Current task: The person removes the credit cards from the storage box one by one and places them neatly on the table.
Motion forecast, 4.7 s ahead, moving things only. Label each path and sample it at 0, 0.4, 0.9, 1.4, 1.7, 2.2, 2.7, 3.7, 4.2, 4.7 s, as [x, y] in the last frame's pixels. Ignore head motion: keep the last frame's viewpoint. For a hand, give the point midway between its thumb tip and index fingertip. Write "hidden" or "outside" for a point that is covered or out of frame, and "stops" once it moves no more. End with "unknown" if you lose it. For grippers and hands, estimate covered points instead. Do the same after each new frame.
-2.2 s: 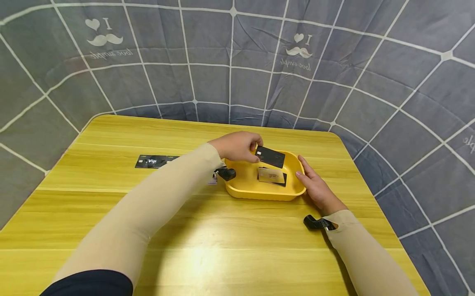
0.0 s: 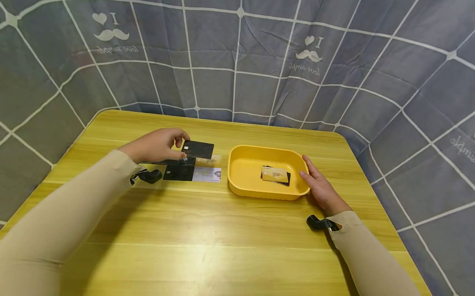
black credit card: [197, 150] [188, 157] [183, 172] [171, 177] [164, 180] [158, 183] [150, 186] stops
left hand: [185, 149] [174, 158] [168, 172] [156, 178] [151, 181] [144, 182] [136, 184] [135, 187] stops
right hand: [300, 163] [303, 164] [309, 167] stops

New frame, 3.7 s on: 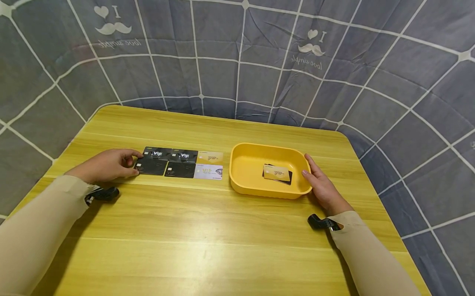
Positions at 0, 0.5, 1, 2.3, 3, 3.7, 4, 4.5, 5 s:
left hand: [139, 166] [140, 167] [139, 167] [139, 167] [144, 157] [178, 144] [197, 144] [223, 145] [239, 146]

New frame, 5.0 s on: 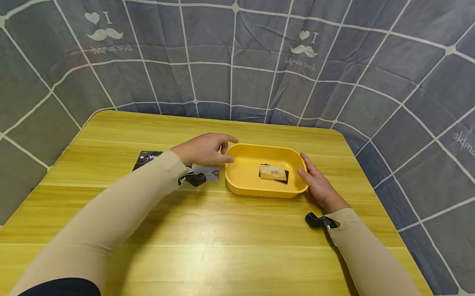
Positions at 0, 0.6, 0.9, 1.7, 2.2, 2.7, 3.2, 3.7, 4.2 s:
left hand: [234, 152] [249, 156] [255, 159] [264, 158] [266, 165] [264, 169] [262, 171] stops

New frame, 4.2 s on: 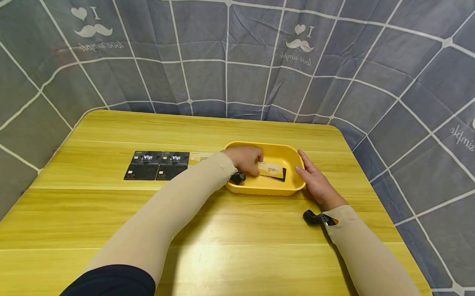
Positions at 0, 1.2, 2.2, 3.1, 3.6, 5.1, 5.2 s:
gold credit card: [269, 169] [269, 158] [221, 137] [199, 184] [199, 189] stops
left hand: [257, 168] [255, 155] [205, 138] [183, 185] [183, 190] stops

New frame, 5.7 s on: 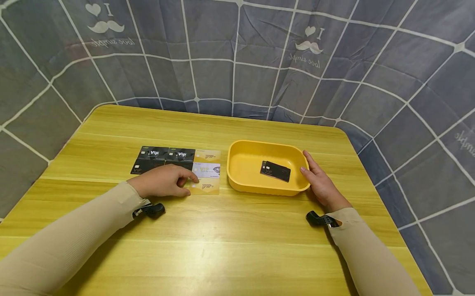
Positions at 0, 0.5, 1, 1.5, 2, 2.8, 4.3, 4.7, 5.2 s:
left hand: [191, 189] [191, 190] [191, 190] [192, 188] [199, 173] [227, 157] [270, 153] [272, 157] [269, 164]

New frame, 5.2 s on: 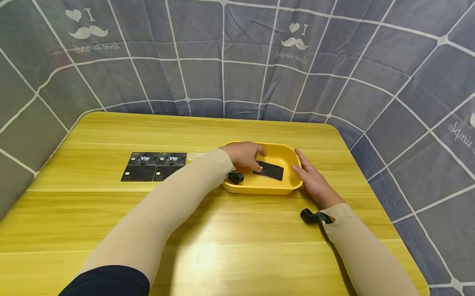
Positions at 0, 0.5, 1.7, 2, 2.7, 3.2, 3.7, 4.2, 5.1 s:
black credit card: [269, 170] [267, 168] [267, 168] [266, 168] [266, 168] [268, 165] [269, 162] [267, 158] [252, 151]
left hand: [262, 163] [257, 165] [257, 166] [256, 166] [256, 164] [258, 162] [258, 158] [254, 155] [239, 149]

